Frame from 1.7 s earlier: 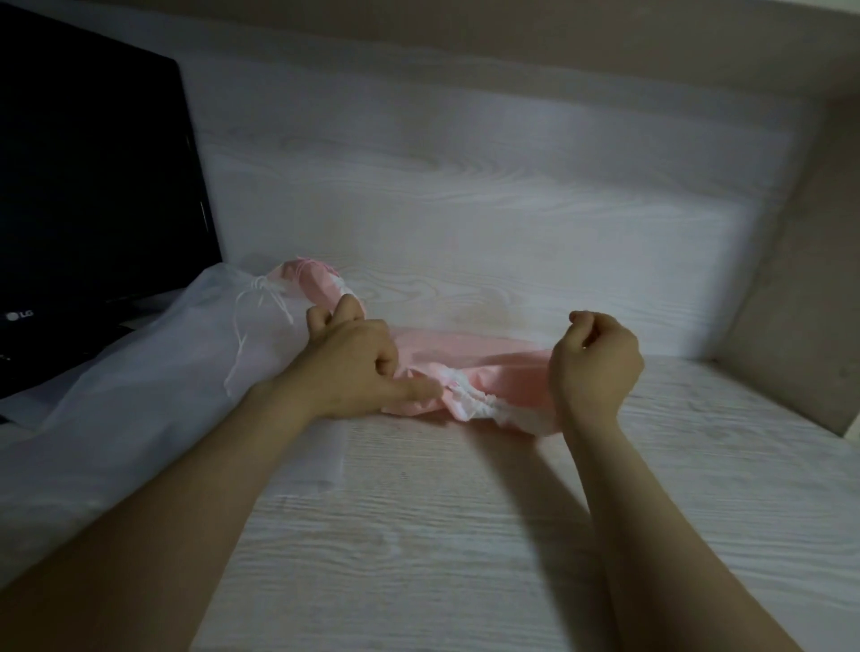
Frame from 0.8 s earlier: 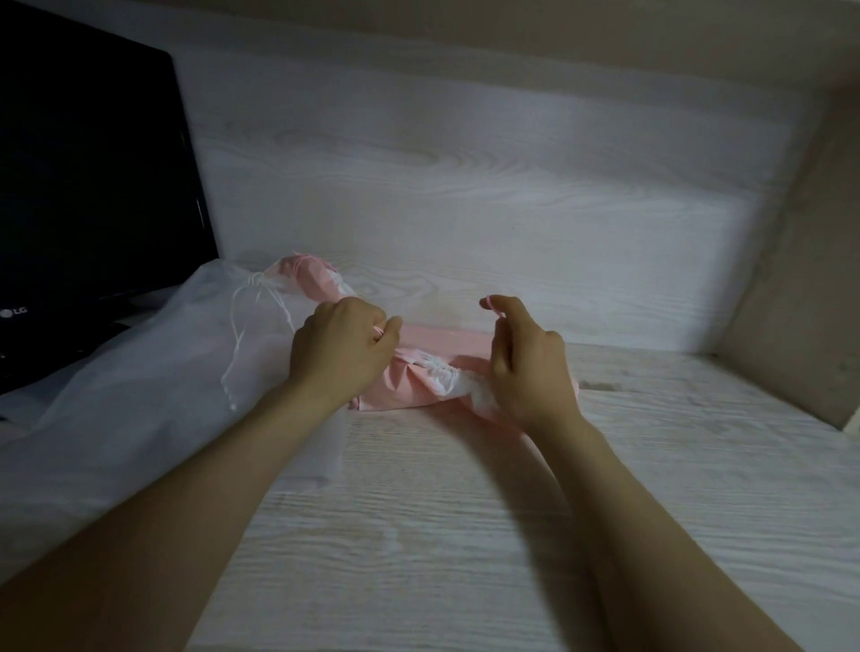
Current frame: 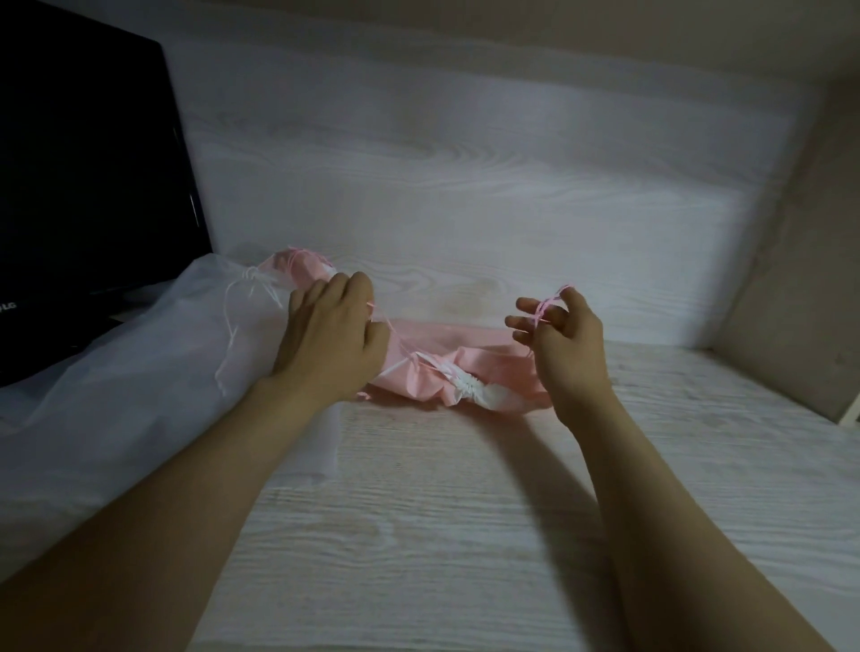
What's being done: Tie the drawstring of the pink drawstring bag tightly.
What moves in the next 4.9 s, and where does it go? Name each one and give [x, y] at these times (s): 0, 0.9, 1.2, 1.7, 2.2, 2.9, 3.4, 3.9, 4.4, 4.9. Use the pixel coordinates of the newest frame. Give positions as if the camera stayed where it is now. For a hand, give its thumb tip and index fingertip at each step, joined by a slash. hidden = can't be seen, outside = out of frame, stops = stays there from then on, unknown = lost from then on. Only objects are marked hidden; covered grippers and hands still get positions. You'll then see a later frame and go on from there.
pink drawstring bag: [460, 363] [464, 366] [464, 372] [461, 369] [450, 383] [446, 382] [457, 386] [447, 397] [456, 411] [445, 397]
left hand: [367, 326]/[362, 317] [448, 339]/[425, 270] [458, 379]/[442, 301] [431, 346]/[459, 308] [467, 360]/[477, 371] [437, 325]/[451, 322] [425, 331]/[452, 344] [414, 366]/[444, 363] [415, 349]/[442, 355] [426, 359]/[419, 339]
right hand: [550, 333]/[551, 292] [477, 364]/[507, 378] [476, 382]/[487, 394] [521, 308]/[509, 319] [480, 290]/[460, 298] [455, 357]/[434, 313] [541, 313]/[533, 305] [418, 361]/[443, 330] [425, 366]/[427, 348] [458, 346]/[448, 358]

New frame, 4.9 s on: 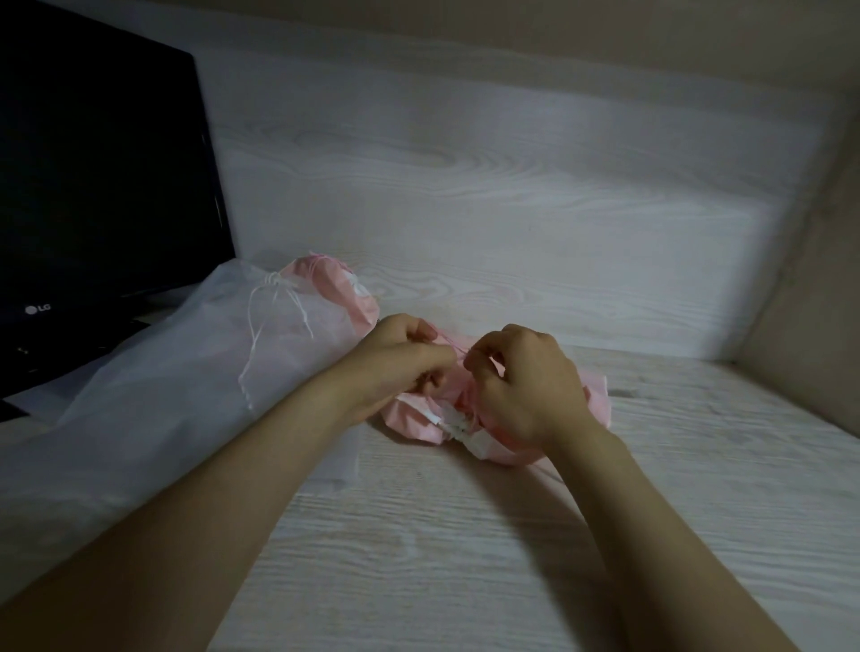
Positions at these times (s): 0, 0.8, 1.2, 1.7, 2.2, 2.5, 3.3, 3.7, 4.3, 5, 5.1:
pink drawstring bag: [466, 407] [490, 399] [482, 395] [490, 391] [489, 390] [471, 399] [470, 414] [478, 408] [487, 405] [479, 425] [476, 432]
left hand: [448, 368]/[440, 348] [459, 359]/[469, 364] [380, 256]/[369, 290] [442, 335]/[423, 344] [448, 352]/[437, 352] [436, 348]/[421, 353] [440, 292]/[428, 324] [468, 332]/[462, 365] [463, 380]/[467, 395] [458, 360]/[453, 360] [458, 361]/[454, 358]
right hand: [480, 356]/[469, 367] [488, 344]/[467, 362] [493, 344]/[475, 368] [550, 319]/[550, 347] [504, 317]/[517, 351] [464, 349]/[496, 351] [465, 357]/[478, 365] [484, 332]/[499, 345] [530, 297]/[517, 305] [462, 363]/[459, 350] [438, 382]/[447, 361]

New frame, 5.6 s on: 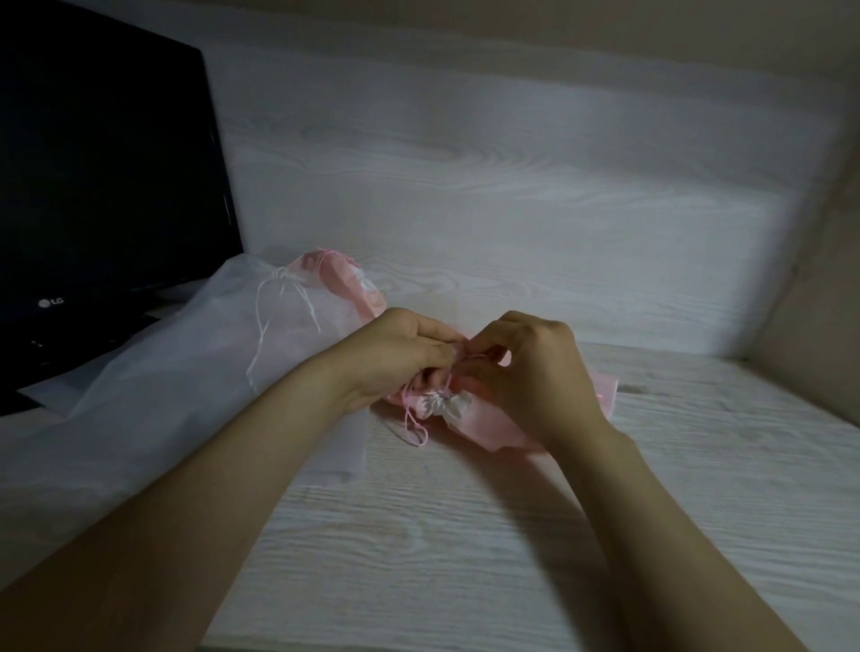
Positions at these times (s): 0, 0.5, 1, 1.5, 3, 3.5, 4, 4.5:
pink drawstring bag: [486, 417] [481, 421] [484, 395] [485, 396] [465, 384] [528, 291] [569, 308] [522, 317]
left hand: [459, 354]/[473, 354] [455, 360]/[473, 362] [436, 349]/[443, 342] [453, 311]/[464, 318] [419, 370]/[447, 342] [439, 241]/[416, 223] [516, 238]/[523, 197] [529, 177]/[499, 204]
right hand: [460, 369]/[462, 355] [465, 370]/[456, 364] [476, 348]/[462, 362] [483, 333]/[473, 354] [470, 341]/[487, 323] [601, 324]/[620, 292] [670, 328]/[679, 331] [588, 347]/[588, 344]

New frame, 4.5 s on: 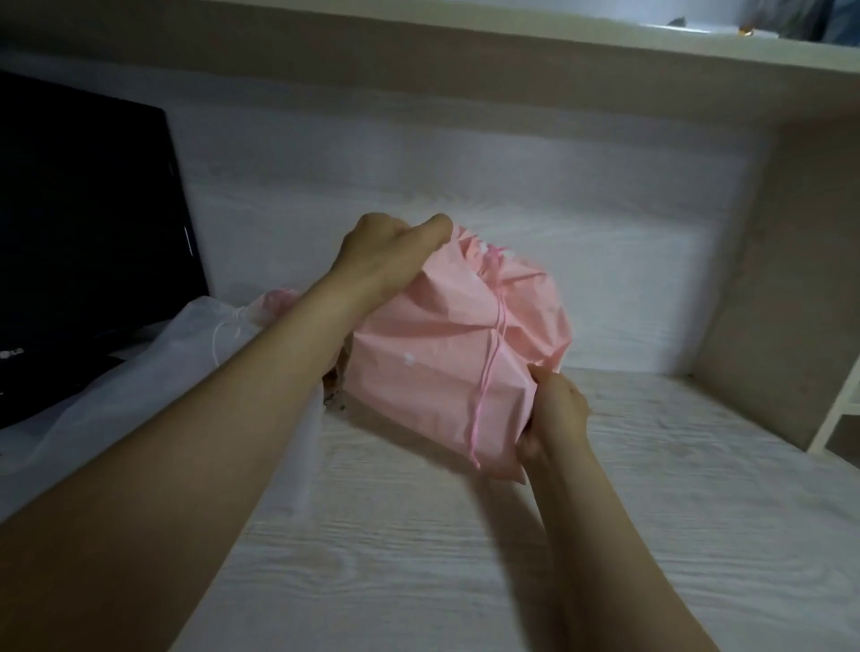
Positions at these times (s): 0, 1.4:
pink drawstring bag: [454, 352] [345, 433]
left hand: [445, 231]/[419, 255] [325, 394]/[314, 344]
right hand: [521, 376]/[523, 372] [368, 439]/[391, 396]

